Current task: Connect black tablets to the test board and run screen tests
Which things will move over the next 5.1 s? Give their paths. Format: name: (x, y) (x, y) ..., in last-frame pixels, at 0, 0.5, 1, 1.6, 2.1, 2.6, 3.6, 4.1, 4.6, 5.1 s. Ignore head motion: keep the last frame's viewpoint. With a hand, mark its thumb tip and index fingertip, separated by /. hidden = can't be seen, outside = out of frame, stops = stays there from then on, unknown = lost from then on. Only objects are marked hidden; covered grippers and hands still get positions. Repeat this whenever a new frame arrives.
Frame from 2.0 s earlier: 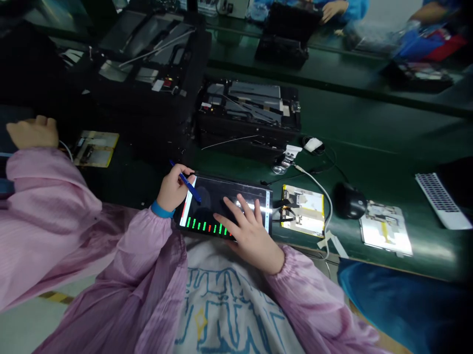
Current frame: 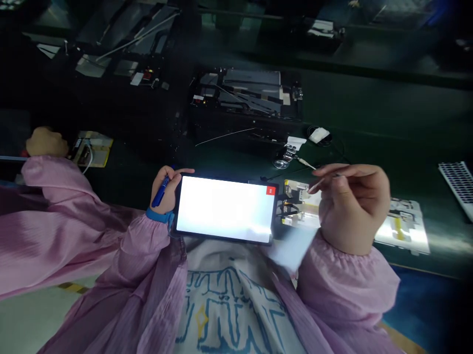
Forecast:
clear protective film: (299, 231) (234, 234) (245, 242) (304, 195) (286, 170) (273, 188) (230, 207) hidden hidden hidden
right hand: (333, 177)/(340, 178) (233, 277)/(212, 250) (235, 345)/(199, 289) (358, 148)/(334, 137) (357, 112)/(324, 122) (327, 137)/(308, 137) (241, 225)/(233, 222) (269, 235)/(276, 196) (265, 235)/(270, 194) (261, 241)/(268, 199)

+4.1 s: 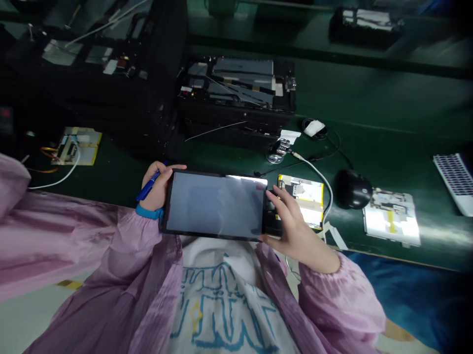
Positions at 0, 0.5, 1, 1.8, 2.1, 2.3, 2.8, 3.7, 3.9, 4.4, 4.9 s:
black tablet: (215, 205) (214, 205) (216, 206) (215, 205) (214, 203) (213, 203) (214, 200) (207, 196) (209, 196) (210, 196) (216, 201)
blue pen: (149, 186) (146, 185) (148, 184) (149, 185) (148, 183) (145, 183) (143, 178) (146, 175) (148, 175) (151, 177) (156, 177)
black cable: (310, 159) (310, 159) (310, 159) (310, 159) (310, 159) (310, 159) (318, 153) (352, 155) (351, 156) (346, 157) (336, 156)
left hand: (172, 169)/(164, 176) (171, 169)/(163, 176) (173, 168)/(163, 176) (172, 169)/(164, 177) (172, 167)/(163, 175) (170, 165)/(161, 173) (172, 164)/(159, 169) (174, 156)/(159, 163) (177, 158)/(160, 164) (179, 159)/(162, 164) (184, 163)/(165, 167)
right hand: (261, 231)/(267, 192) (256, 231)/(261, 190) (251, 238)/(258, 195) (224, 236)/(218, 230) (221, 237)/(217, 227) (258, 205)/(256, 191) (261, 171)/(257, 170) (282, 205)/(278, 202) (281, 207)/(277, 204) (276, 207)/(274, 206) (279, 209)/(273, 216)

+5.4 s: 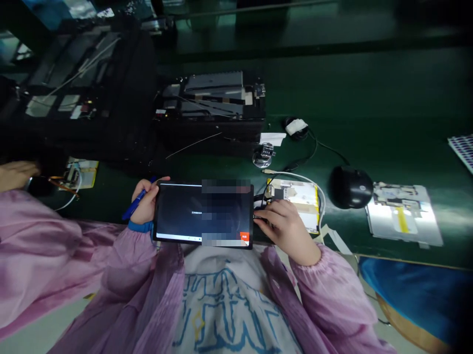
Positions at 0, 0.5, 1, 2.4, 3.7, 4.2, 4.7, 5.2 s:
white USB cable: (318, 188) (318, 188) (320, 192) (318, 202) (313, 202) (310, 201) stops
left hand: (160, 186)/(148, 191) (162, 188)/(148, 192) (161, 186)/(145, 189) (169, 183)/(151, 186) (160, 187)/(149, 191) stops
right hand: (256, 218)/(253, 216) (256, 218)/(251, 219) (272, 174)/(273, 165) (264, 215)/(261, 213) (254, 218)/(251, 216) stops

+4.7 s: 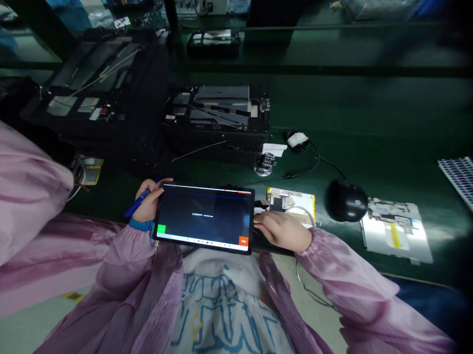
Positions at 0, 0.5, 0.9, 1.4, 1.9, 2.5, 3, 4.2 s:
black tablet: (203, 216) (204, 215) (204, 217) (203, 217) (202, 217) (203, 218) (194, 215) (201, 217)
white USB cable: (307, 212) (307, 212) (305, 213) (303, 213) (302, 213) (290, 182) stops
left hand: (166, 189)/(152, 191) (166, 190)/(152, 192) (167, 189)/(153, 192) (165, 189)/(152, 192) (165, 189)/(152, 191) (162, 186)/(153, 193) (155, 183)/(149, 190) (162, 185)/(155, 190)
right hand: (257, 225)/(253, 223) (256, 224)/(252, 222) (258, 226)/(254, 223) (257, 226)/(252, 224) (257, 228)/(253, 226) (198, 248)/(190, 222) (162, 267)/(158, 229) (248, 222)/(267, 197)

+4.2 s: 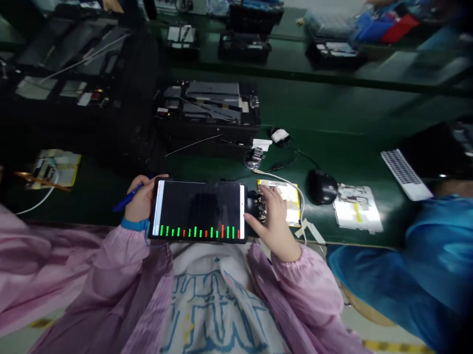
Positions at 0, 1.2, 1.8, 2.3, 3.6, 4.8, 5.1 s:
blue pen: (129, 198) (122, 192) (119, 191) (121, 194) (120, 193) (123, 191) (120, 194)
left hand: (155, 180)/(147, 186) (144, 180)/(140, 184) (148, 176)/(140, 182) stops
right hand: (245, 211)/(260, 186) (272, 186)/(281, 178) (273, 183)/(279, 178) (271, 183)/(276, 175) (272, 184)/(281, 175) (267, 192)/(272, 178) (268, 195)/(269, 179)

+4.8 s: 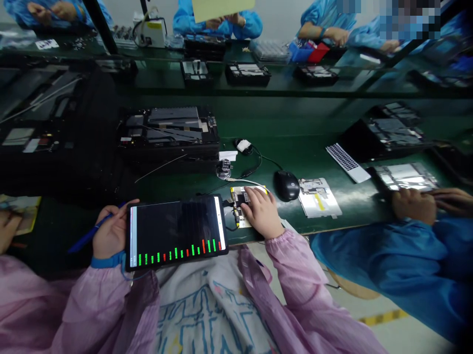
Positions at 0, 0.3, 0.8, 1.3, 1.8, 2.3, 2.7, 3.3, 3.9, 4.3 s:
blue pen: (93, 231) (91, 235) (88, 235) (88, 234) (88, 232) (90, 230) (89, 231) (89, 253) (105, 283) (115, 284)
left hand: (122, 213)/(116, 215) (121, 213)/(115, 217) (120, 215)/(114, 219) (119, 213)/(114, 216) (121, 210)/(116, 215) (122, 210)/(118, 214) (123, 210)/(118, 214) (121, 223)/(102, 233) (131, 258)/(115, 278) (139, 273)/(148, 256)
right hand: (241, 204)/(243, 189) (242, 206)/(241, 191) (239, 215)/(231, 207) (237, 213)/(234, 205) (242, 211)/(240, 209) (241, 208)/(240, 210) (242, 208)/(240, 210) (213, 220)/(220, 200) (229, 238)/(212, 235) (212, 233)/(206, 214)

